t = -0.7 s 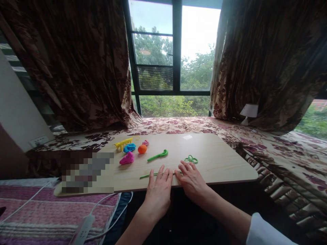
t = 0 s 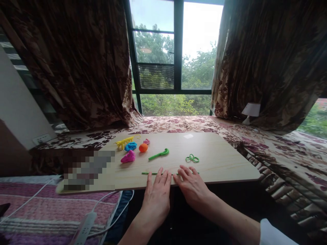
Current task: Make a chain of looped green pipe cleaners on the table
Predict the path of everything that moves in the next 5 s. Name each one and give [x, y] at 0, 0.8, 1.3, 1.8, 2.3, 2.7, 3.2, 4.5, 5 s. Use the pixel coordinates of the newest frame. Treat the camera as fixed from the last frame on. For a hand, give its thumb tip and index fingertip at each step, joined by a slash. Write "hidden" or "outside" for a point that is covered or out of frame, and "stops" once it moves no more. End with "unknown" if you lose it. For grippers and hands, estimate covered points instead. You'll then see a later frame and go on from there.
long green strand: [173, 174] [174, 174] [170, 167] [175, 170] [175, 171] [178, 170] [180, 174] [199, 182] [196, 184]
left hand: [166, 191]/[173, 173] [150, 173]/[154, 166] [147, 169]/[148, 170] [176, 175]/[178, 164] [183, 175]/[183, 165] [178, 170]/[181, 170] [179, 174]/[181, 173] [196, 183]/[198, 183] [193, 185]/[194, 187]
right hand: [180, 183]/[173, 175] [201, 171]/[193, 165] [198, 167]/[197, 169] [202, 173]/[191, 169] [200, 170]/[194, 169] [185, 168]/[184, 170] [189, 177]/[185, 175] [203, 178]/[198, 174] [200, 184]/[193, 181]

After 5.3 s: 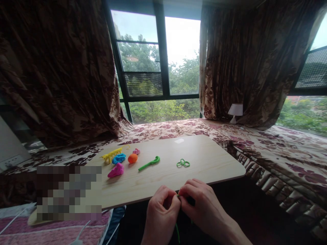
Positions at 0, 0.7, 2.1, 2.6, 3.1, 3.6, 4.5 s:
long green strand: [178, 197] [150, 180] [151, 177] stops
chain of green loops: [183, 164] [183, 164] [179, 175] [181, 174] [179, 182] stops
short green strand: hidden [190, 162] [190, 176] [182, 178] [181, 183] [181, 187] hidden
left hand: [179, 196]/[178, 205] [153, 156]/[152, 154] [174, 179]/[175, 178] [176, 178]/[177, 177] [174, 188]/[177, 185] [175, 189]/[177, 187] [175, 192]/[178, 192]
right hand: [183, 199]/[181, 202] [195, 157]/[193, 153] [190, 177]/[185, 174] [188, 172]/[186, 171] [185, 180]/[183, 181] [188, 184]/[186, 187] [186, 184]/[183, 180]

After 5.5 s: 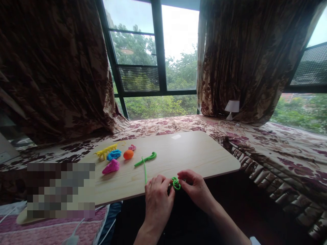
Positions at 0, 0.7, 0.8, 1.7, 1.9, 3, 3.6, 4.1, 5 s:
chain of green loops: [176, 184] [175, 188] [175, 188] [171, 192] [171, 193] [171, 195] [174, 198] [171, 203] [174, 193]
left hand: [171, 186]/[174, 184] [172, 183]/[171, 184] [172, 183]/[171, 183] [171, 182]/[172, 179] [173, 183]/[173, 175] [171, 183]/[172, 180] [173, 184]/[174, 180] stops
right hand: [180, 181]/[178, 176] [178, 186]/[175, 187] [178, 186]/[175, 184] [177, 187]/[175, 186] [178, 185]/[175, 182] [177, 182]/[174, 179] [179, 185]/[173, 183] [178, 187]/[177, 191] [181, 180]/[175, 180]

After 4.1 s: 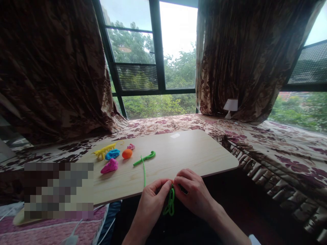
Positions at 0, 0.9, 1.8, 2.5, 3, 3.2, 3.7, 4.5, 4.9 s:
chain of green loops: [170, 201] [172, 191] [167, 187] [176, 164] [182, 159] [182, 159] [155, 157] [153, 173] [169, 172]
left hand: [172, 183]/[175, 179] [170, 182]/[174, 179] [166, 177]/[169, 176] [159, 177]/[158, 170] [143, 175]/[142, 172] [140, 176]/[140, 173] [156, 166]/[162, 164] [163, 167]/[166, 166] [168, 166]/[167, 164]
right hand: [177, 185]/[176, 190] [180, 178]/[174, 178] [175, 186]/[173, 187] [182, 157]/[180, 159] [193, 155]/[191, 154] [191, 154]/[190, 156] [180, 149]/[178, 148] [172, 161]/[170, 161] [179, 165]/[177, 166]

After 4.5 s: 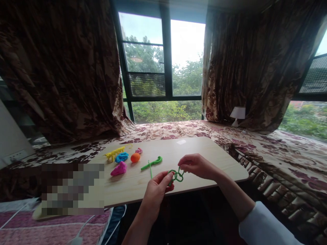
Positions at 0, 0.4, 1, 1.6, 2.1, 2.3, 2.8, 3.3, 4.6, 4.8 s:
long green strand: [151, 174] [151, 174] [151, 174] [149, 180] [160, 194] [169, 178] [170, 179] [149, 181] stops
short green strand: hidden hidden hidden hidden hidden hidden hidden [179, 170] [174, 181] [175, 179]
left hand: [172, 173]/[175, 172] [176, 172]/[174, 169] [165, 174]/[166, 175] [151, 170]/[147, 174] [168, 175]/[169, 181] [171, 177]/[171, 184] [170, 177]/[172, 181] [158, 172]/[158, 166] [169, 182]/[168, 178] [169, 181]/[169, 175]
right hand: [181, 167]/[179, 168] [186, 171]/[184, 172] [193, 171]/[190, 172] [193, 176]/[189, 178] [177, 181]/[169, 175] [174, 180]/[170, 181] [175, 172]/[174, 175] [187, 166]/[184, 166] [180, 177]/[176, 174] [181, 179]/[178, 176]

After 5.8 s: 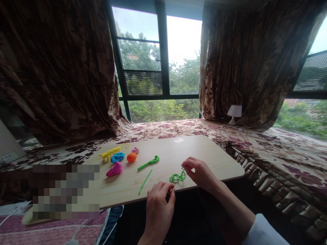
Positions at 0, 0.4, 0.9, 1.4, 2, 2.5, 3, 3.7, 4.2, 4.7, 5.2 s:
chain of green loops: [177, 178] [177, 178] [177, 178] [177, 179] [178, 178] [179, 185] [178, 184] [180, 179] [180, 178] [179, 178] [177, 179]
short green strand: [183, 169] [181, 172] [181, 173] [183, 176] [188, 174] [190, 168] [187, 177] [184, 180] [183, 179] hidden hidden
left hand: [173, 190]/[176, 189] [172, 190]/[175, 189] [174, 187]/[177, 185] [175, 183]/[179, 183] [177, 180]/[181, 177] [178, 180]/[180, 175] [175, 176]/[179, 172] [176, 182]/[179, 181] [178, 182]/[180, 182] [177, 180]/[179, 183] [177, 187]/[180, 191]
right hand: [186, 168]/[181, 168] [184, 168]/[178, 169] [185, 170]/[180, 171] [187, 174]/[183, 172] [192, 169]/[189, 167] [195, 163]/[194, 160] [193, 172]/[190, 170] [188, 178]/[186, 177] [187, 178]/[184, 176] [183, 177]/[181, 173] [184, 179]/[182, 177]

